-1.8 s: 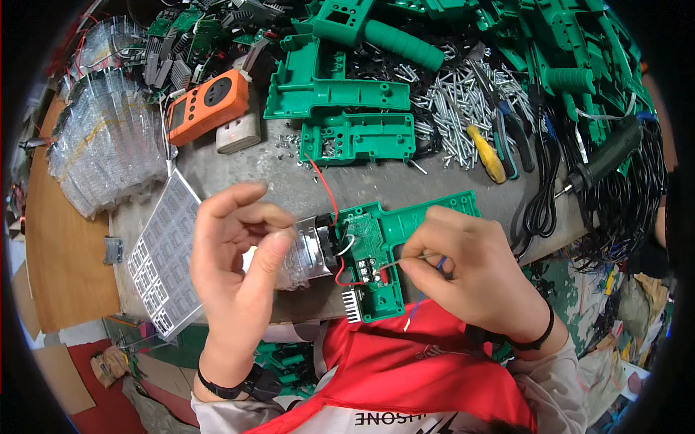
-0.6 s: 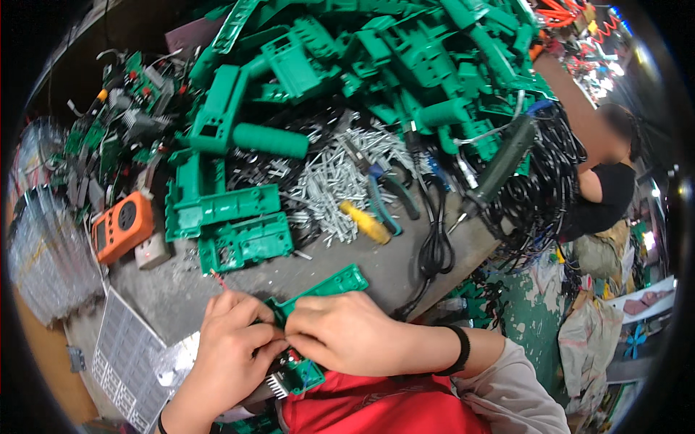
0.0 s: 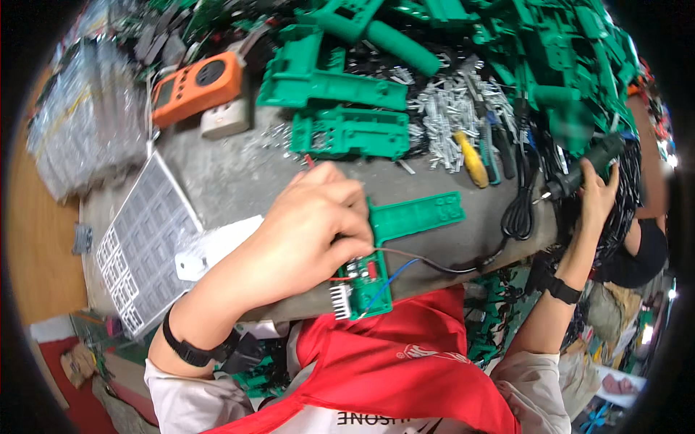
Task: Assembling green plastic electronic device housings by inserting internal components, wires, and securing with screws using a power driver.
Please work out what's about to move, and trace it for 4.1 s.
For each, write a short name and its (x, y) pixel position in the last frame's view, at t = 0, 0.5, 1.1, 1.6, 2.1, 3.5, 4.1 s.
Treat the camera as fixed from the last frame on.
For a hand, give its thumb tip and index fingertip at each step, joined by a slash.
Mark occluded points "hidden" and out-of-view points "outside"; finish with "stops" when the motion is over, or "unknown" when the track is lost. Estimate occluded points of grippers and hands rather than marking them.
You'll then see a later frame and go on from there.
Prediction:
open green device with metal heating plate: (376, 233) (379, 237) (385, 228) (389, 227) (384, 228) (333, 235) (331, 237)
dark electric screwdriver: (586, 166) (532, 271) (457, 301) (442, 319) (477, 323) (600, 175) (577, 173)
left hand: (361, 252)/(357, 245) (365, 254)/(360, 246) (364, 246)/(363, 243) (368, 246)/(369, 244) (368, 250)/(364, 243) (377, 318)/(401, 289) (400, 322)/(426, 300)
right hand: (581, 160)/(603, 160) (647, 312)/(622, 103) outside/(505, 206) (379, 405)/(410, 302) (428, 354)/(487, 243) (616, 156)/(607, 148) (443, 203)/(420, 179)

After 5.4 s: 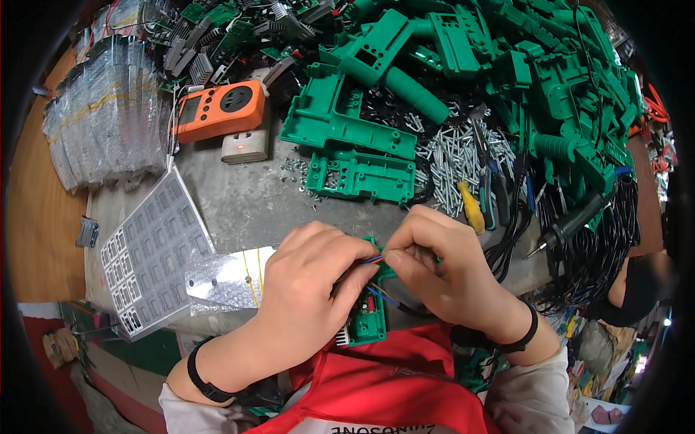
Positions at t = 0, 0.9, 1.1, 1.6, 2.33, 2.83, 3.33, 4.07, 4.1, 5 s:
open green device with metal heating plate: (369, 295) (369, 295) (369, 295) (369, 295) (369, 295) (369, 295) (341, 271) stops
dark electric screwdriver: (576, 220) (576, 220) (576, 220) (576, 220) (576, 220) (576, 220) (576, 220) (576, 220) (576, 220) (578, 309)
black bundled power cord: (502, 252) (507, 228) (509, 231) (507, 231) (487, 262) (494, 262) stops
thin red wire: (371, 258) (373, 259) (371, 260) (375, 260) (362, 262) (354, 263) (347, 265) stops
left hand: (362, 268)/(365, 257) (358, 265)/(363, 255) (358, 271)/(363, 259) (359, 265)/(365, 257) (351, 268)/(348, 259) (348, 291)/(344, 284) (314, 302)/(293, 238) (317, 306)/(314, 242) stops
right hand: (391, 257)/(399, 255) (391, 257)/(394, 258) (389, 260)/(392, 250) (381, 263)/(393, 248) (378, 324)/(369, 319) (364, 281)/(374, 304) (375, 292)/(390, 292) (410, 304)/(409, 296) (424, 306)/(421, 295) (644, 340)/(649, 244)

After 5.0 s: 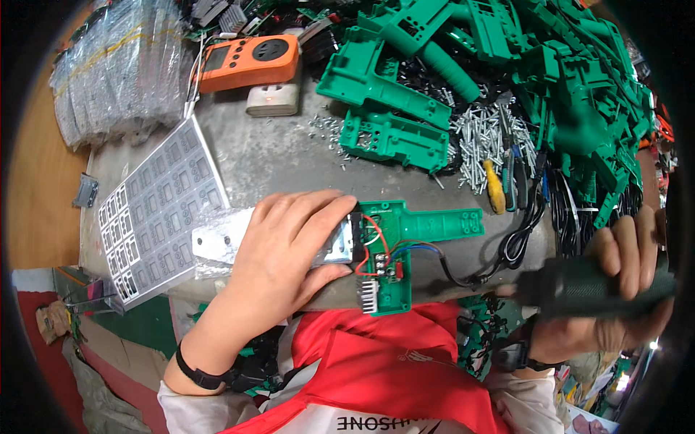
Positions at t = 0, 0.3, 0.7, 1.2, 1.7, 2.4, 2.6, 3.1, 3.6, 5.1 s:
open green device with metal heating plate: (374, 234) (378, 236) (380, 234) (381, 235) (384, 234) (376, 235) (370, 235) (357, 234) (350, 233) (364, 225)
dark electric screwdriver: (597, 288) (532, 288) (503, 292) (483, 273) (478, 285) (603, 212) (595, 211) stops
black bundled power cord: (515, 245) (515, 245) (515, 245) (515, 245) (515, 245) (515, 245) (515, 245) (515, 245) (515, 245) (544, 205)
thin red wire: (380, 232) (380, 232) (380, 232) (380, 232) (380, 232) (380, 232) (380, 232) (382, 239) (366, 219) (380, 223)
left hand: (345, 274)/(348, 203) (348, 271)/(353, 202) (342, 271)/(354, 202) (339, 271)/(355, 201) (342, 274)/(356, 203) (335, 274)/(338, 213) (348, 308)/(356, 278) (380, 301)/(390, 265) (381, 302)/(389, 272) (371, 280)/(431, 225)

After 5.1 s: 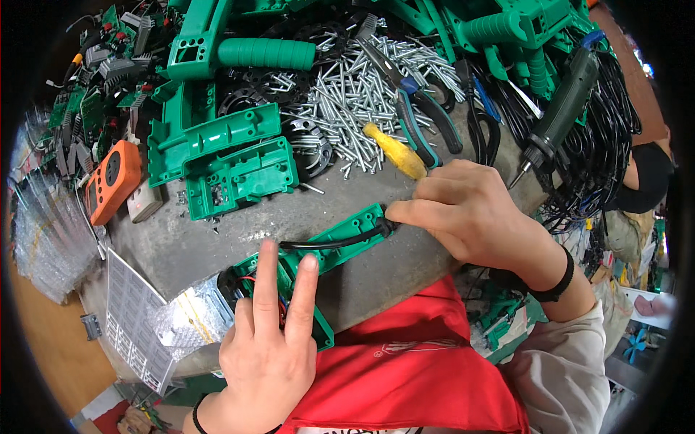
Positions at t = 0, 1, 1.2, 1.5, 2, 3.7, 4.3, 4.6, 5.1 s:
open green device with metal heating plate: (250, 284) (262, 283) (267, 286) (265, 285) (266, 279) (248, 294) (247, 284) (229, 316) (264, 303)
green plastic housing cover: (195, 136) (195, 136) (195, 136) (180, 141) (362, 20) (269, 285) (275, 261) (257, 317) (288, 292)
black bundled power cord: (484, 139) (482, 137) (476, 170) (462, 221) stops
left hand: (289, 324)/(310, 257) (312, 317)/(330, 255) (321, 315)/(338, 257) (320, 308)/(335, 253) (319, 309)/(332, 250) (300, 355)/(272, 326) (300, 345)/(275, 320) (235, 322)/(184, 279) (254, 287)/(239, 248)
right hand: (423, 223)/(400, 214) (429, 233)/(404, 217) (412, 203)/(394, 175) (226, 155)/(204, 124) (339, 109)/(339, 120) (318, 320)/(274, 298) (316, 342)/(306, 336) (274, 347)/(225, 306) (324, 226)/(331, 217)

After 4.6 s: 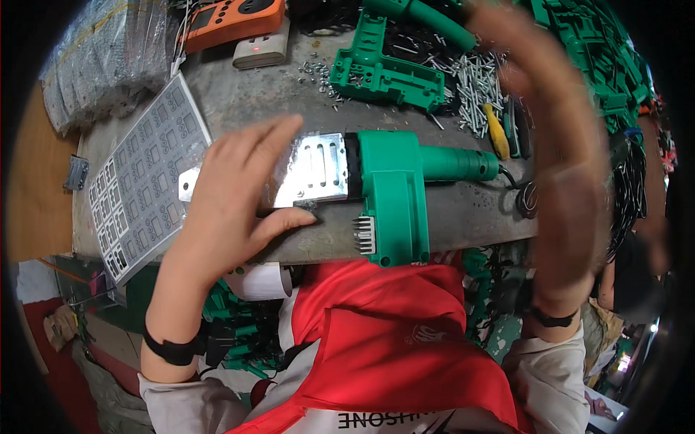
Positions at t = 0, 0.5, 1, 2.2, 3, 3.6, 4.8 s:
open green device with metal heating plate: (358, 167) (383, 180) (402, 178) (394, 170) stops
green plastic housing cover: (400, 176) (413, 179) (408, 192) stops
green housing half with button holes: (380, 76) (380, 76) (380, 76) (380, 42) (339, 40) stops
left hand: (302, 206)/(290, 123) (379, 162)/(382, 122) (380, 161)/(383, 152) (354, 64)/(360, 57) (397, 98)/(395, 95) (396, 156)/(400, 145) (391, 159)/(409, 148)
right hand: (387, 224)/(366, 152) (448, 148)/(447, 149) (420, 188)/(430, 181) (486, 118)/(482, 106) (452, 134)/(446, 123) (472, 124)/(460, 114) (486, 221)/(488, 206)

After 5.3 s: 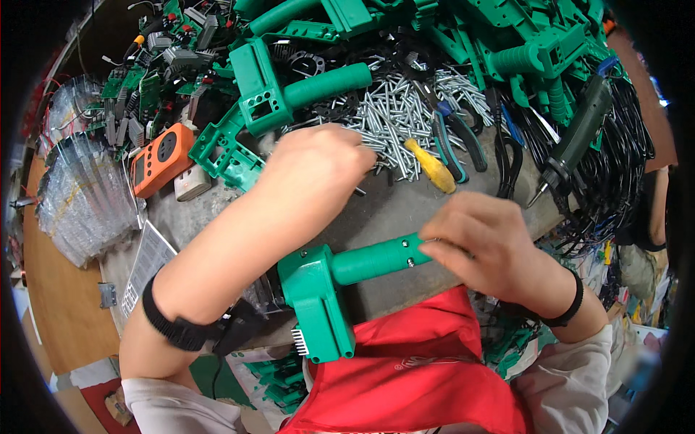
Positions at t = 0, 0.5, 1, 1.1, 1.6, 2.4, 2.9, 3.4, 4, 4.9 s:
open green device with metal heating plate: (285, 283) (285, 283) (285, 283) (285, 283) (289, 285) (286, 284) (283, 302) (321, 314) (344, 297) (342, 293)
green plastic housing cover: (320, 282) (320, 282) (320, 282) (320, 282) (327, 286) (327, 284) (312, 309) (336, 308) (345, 303) (362, 281)
long silver screw: (359, 191) (359, 191) (359, 191) (359, 191) (359, 191) (323, 172) (274, 255) hidden hidden hidden
long silver screw: hidden hidden hidden hidden hidden hidden (338, 268) (357, 285) (346, 283) hidden
left hand: (348, 172)/(352, 165) (275, 257)/(283, 250) (315, 377)/(314, 364) (319, 374)/(317, 360) (320, 300)/(306, 254) (321, 298)/(309, 254) (287, 266)/(285, 237) (334, 244)/(367, 218) (349, 267)/(370, 233) (357, 269)/(373, 238)
right hand: (431, 252)/(431, 241) (386, 191)/(385, 180) (366, 366)/(370, 362) (365, 365)/(369, 361) (361, 163)/(355, 155) (352, 188)/(346, 175) (336, 274)/(322, 256) (379, 287)/(382, 278) (364, 278)/(370, 278) (558, 173)/(580, 154)

